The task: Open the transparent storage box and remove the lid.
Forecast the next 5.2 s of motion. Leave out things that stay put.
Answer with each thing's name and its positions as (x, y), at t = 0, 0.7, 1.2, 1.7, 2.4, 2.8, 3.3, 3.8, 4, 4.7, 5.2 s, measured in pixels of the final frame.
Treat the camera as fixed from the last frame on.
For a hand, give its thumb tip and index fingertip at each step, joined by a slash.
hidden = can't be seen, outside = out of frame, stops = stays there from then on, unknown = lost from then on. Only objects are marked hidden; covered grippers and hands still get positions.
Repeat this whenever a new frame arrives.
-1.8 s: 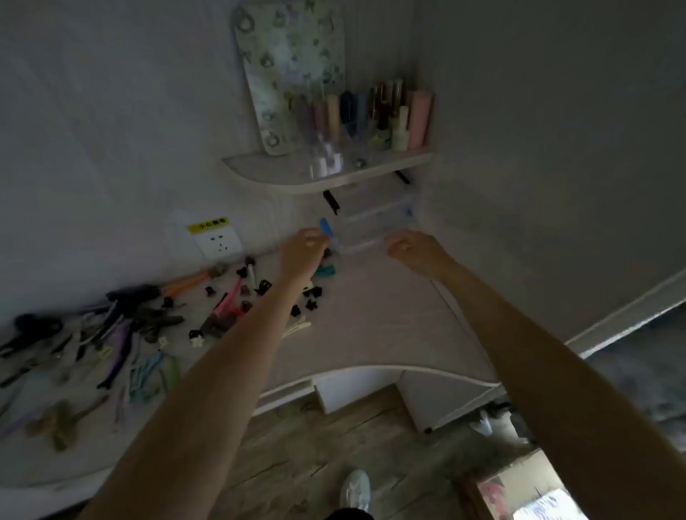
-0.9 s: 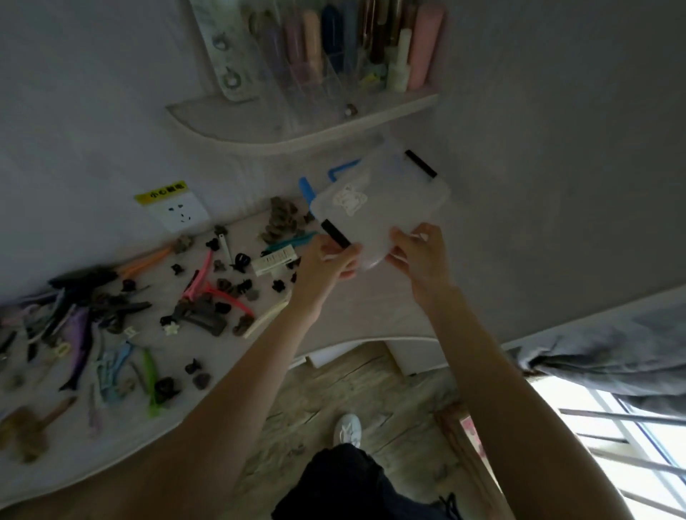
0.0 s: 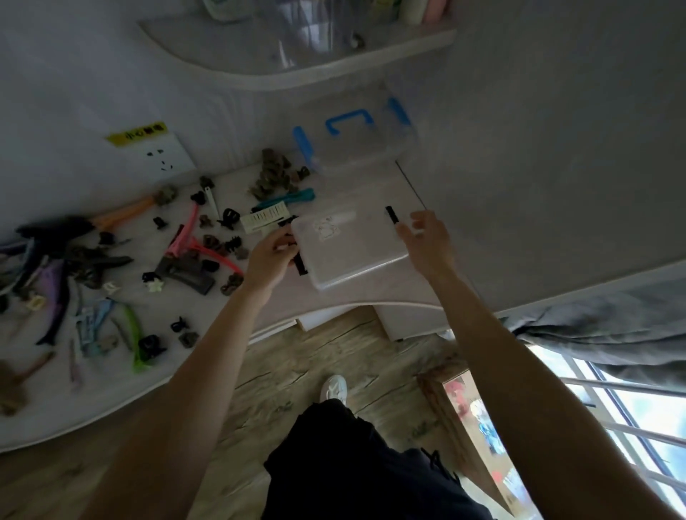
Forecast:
clear box with black latches: (348, 247) (360, 243) (372, 239) (402, 232) (404, 242) stops
clear lid with white label: (348, 240) (359, 236) (373, 231) (473, 185) hidden hidden hidden hidden hidden hidden hidden
clear box with blue latches: (355, 140) (355, 140) (355, 140) (355, 140) (355, 140) (351, 137) (348, 175) (339, 178) (349, 173) (343, 172) (356, 173)
clear lid with blue handle: (352, 124) (352, 124) (352, 124) (352, 124) (352, 124) (350, 125) (353, 168) (344, 169) (351, 166) (419, 145) (422, 141)
left hand: (295, 247)/(297, 229) (311, 252)/(319, 234) (334, 254)/(330, 229) (370, 232)/(358, 210) (353, 227)/(332, 219) (321, 140)/(311, 147) (297, 186)/(298, 175) (289, 190)/(280, 172) (303, 190)/(290, 174) (304, 195)/(287, 177) (316, 194)/(295, 179)
right hand: (399, 223)/(410, 217) (370, 286)/(365, 271) (391, 273)/(391, 264) (483, 234)/(490, 235) (448, 230)/(440, 233) (370, 175)/(364, 152) (384, 185)/(381, 174) (376, 168)/(370, 144) (342, 223)/(335, 207) (436, 166)/(446, 138) (419, 189)/(416, 167)

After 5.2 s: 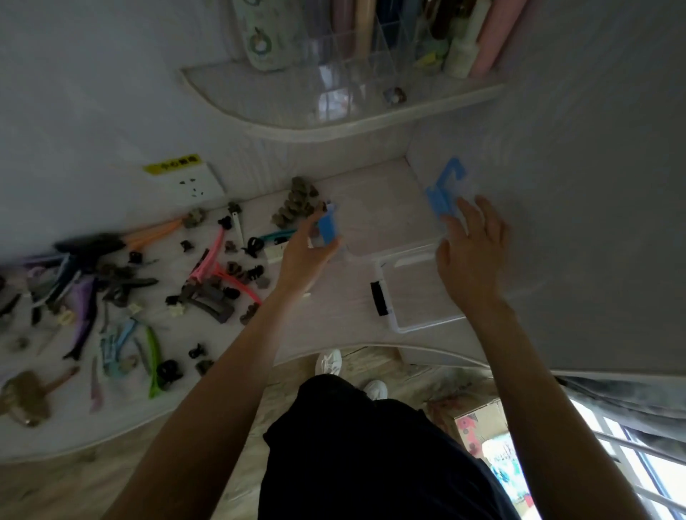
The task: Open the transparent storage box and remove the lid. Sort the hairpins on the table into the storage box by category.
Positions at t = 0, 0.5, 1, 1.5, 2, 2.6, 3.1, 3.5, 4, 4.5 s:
cream rectangular claw clip: (275, 252) (275, 252) (231, 260) (205, 258) (205, 258) (205, 258) (163, 257) (168, 241) (376, 213) (368, 234)
olive-brown wavy claw clip: (297, 202) (297, 202) (297, 202) (297, 202) (274, 216) (209, 251) (217, 243) (247, 232) (419, 199) (378, 214)
left hand: (341, 235)/(322, 216) (187, 380)/(131, 368) (197, 337)/(152, 309) (250, 341)/(236, 298) (228, 316)/(218, 278) (156, 296)/(146, 282) (156, 264)/(156, 244) (145, 245)/(138, 236) (369, 216)/(381, 192) (339, 222)/(337, 195)
right hand: (449, 240)/(448, 216) (279, 310)/(290, 266) (221, 266)/(235, 247) (259, 244)/(264, 224) (261, 212)/(268, 196) (194, 264)/(195, 238) (192, 263)/(217, 248) (235, 230)/(254, 225) (414, 205)/(431, 182) (379, 225)/(385, 206)

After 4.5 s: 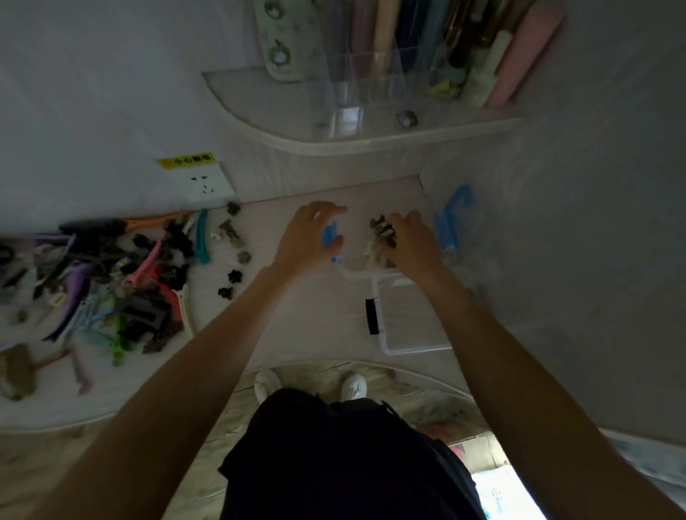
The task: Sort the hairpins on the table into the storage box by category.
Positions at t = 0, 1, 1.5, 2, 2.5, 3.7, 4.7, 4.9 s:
olive-brown wavy claw clip: (383, 231) (395, 244) (395, 244) hidden hidden hidden hidden hidden
large black looped claw clip: outside outside outside outside (42, 267) (383, 219) hidden hidden
dark olive looped claw clip: (129, 264) (129, 264) (129, 264) (130, 258) (126, 244) (425, 219) hidden hidden
amber claw clip: (15, 372) (15, 372) (15, 372) (15, 372) (15, 372) (15, 372) (15, 372) (60, 352)
left hand: (341, 235)/(342, 208) (219, 262)/(221, 246) (24, 299)/(6, 278) (10, 261)/outside (43, 280)/(26, 254) (386, 231)/(373, 207) (64, 355)/(46, 331) (48, 379)/outside
right hand: (381, 242)/(390, 223) (273, 266)/(262, 257) (114, 294)/(111, 260) (110, 278)/(110, 269) (99, 259)/(91, 251) (415, 222)/(425, 205) (163, 328)/(152, 302) (141, 321)/(147, 278)

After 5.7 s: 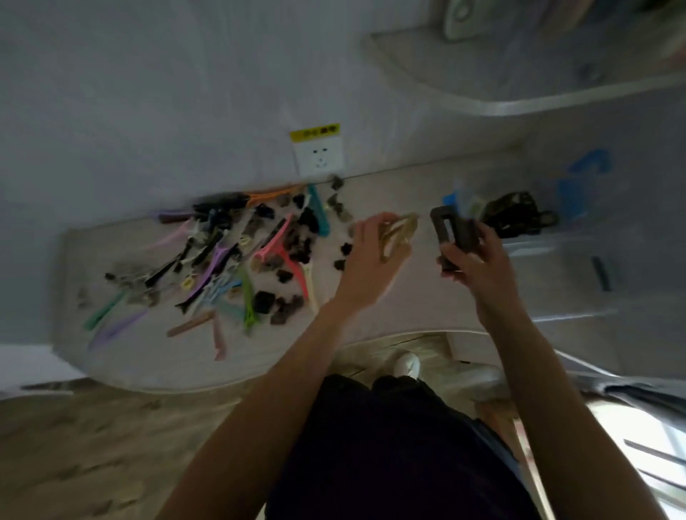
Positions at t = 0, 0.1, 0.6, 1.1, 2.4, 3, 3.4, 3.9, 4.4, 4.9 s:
amber claw clip: (398, 234) (456, 215) (477, 206) stops
gray-brown rectangular claw clip: (452, 236) (507, 226) hidden hidden hidden hidden hidden hidden hidden hidden
black toothed claw clip: (218, 206) (218, 206) (218, 206) (218, 206) (266, 191) (420, 221) (572, 201) (517, 203) hidden hidden
small silver claw clip: hidden hidden hidden hidden (211, 235) (327, 209) (496, 223) (479, 229) stops
left hand: (410, 241)/(396, 219) (462, 220)/(454, 202) (456, 219)/(456, 198) (244, 227)/(241, 211) (207, 235)/(203, 225) (337, 204)/(331, 202) (503, 220)/(512, 207) (491, 235)/(484, 228) (466, 229)/(463, 216) (175, 306)/(170, 290)
right hand: (444, 243)/(461, 220) (496, 236)/(518, 214) (534, 197)/(518, 167) (319, 234)/(306, 224) (232, 211)/(257, 178) (408, 221)/(420, 207) (567, 205)/(580, 189) (542, 212)/(547, 193) (549, 199)/(535, 205) (251, 278)/(244, 276)

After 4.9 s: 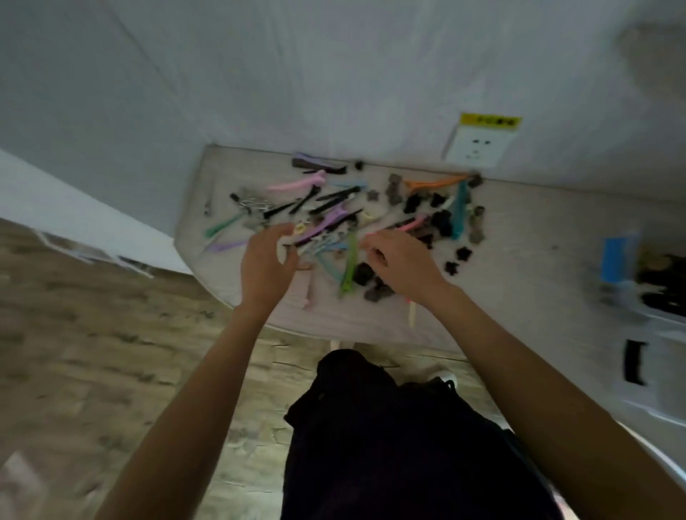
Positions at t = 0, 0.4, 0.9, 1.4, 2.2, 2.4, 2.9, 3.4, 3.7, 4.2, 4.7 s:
silver wire claw clip: (253, 204) (256, 211) (266, 193) (305, 196) (589, 209) (681, 236) outside outside outside outside outside
small brown claw clip: hidden hidden hidden (436, 227) outside outside hidden hidden hidden hidden hidden
left hand: (291, 247)/(290, 229) (252, 221)/(255, 198) (267, 212)/(257, 187) (326, 209)/(308, 179) (612, 238)/(594, 205) outside outside outside (653, 259)/(661, 240) (627, 277)/(641, 248) (636, 280)/(645, 242)
right hand: (370, 248)/(361, 243) (315, 249)/(310, 218) (328, 246)/(324, 219) (419, 242)/(435, 221) (659, 261)/(677, 250) outside outside outside outside outside outside

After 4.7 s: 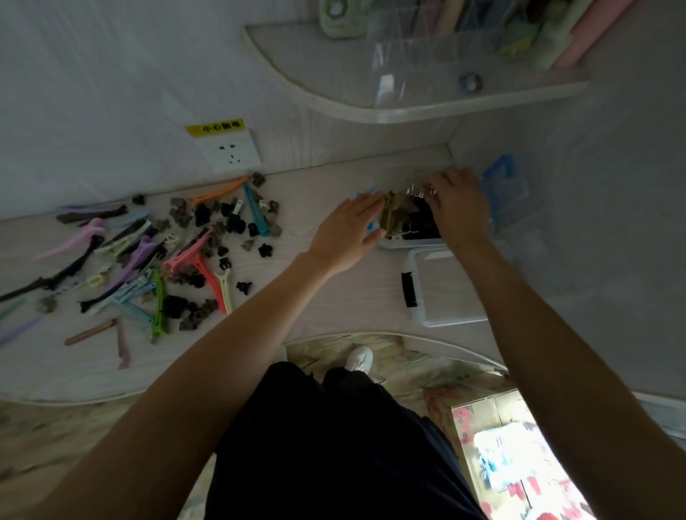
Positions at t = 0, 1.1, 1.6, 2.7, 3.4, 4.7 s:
long lime green clip: (159, 303) (159, 303) (176, 285) (96, 313) (101, 315) (270, 272)
long coral red clip: (211, 280) (211, 280) (211, 280) (137, 290) (124, 345) (378, 280)
long cream clip: (226, 291) (226, 291) hidden (134, 282) (116, 349) (389, 272)
flat tan clip: (91, 331) (91, 331) (91, 331) (91, 331) hidden (281, 274)
left hand: (382, 226)/(381, 193) (165, 313)/(151, 298) (177, 310)/(155, 277) (72, 345)/(68, 320) (86, 330)/(75, 324) (269, 284)/(265, 273)
right hand: (432, 198)/(428, 186) (234, 318)/(230, 287) (233, 279)/(238, 259) (146, 289)/(148, 281) (126, 329)/(115, 330) (362, 283)/(363, 288)

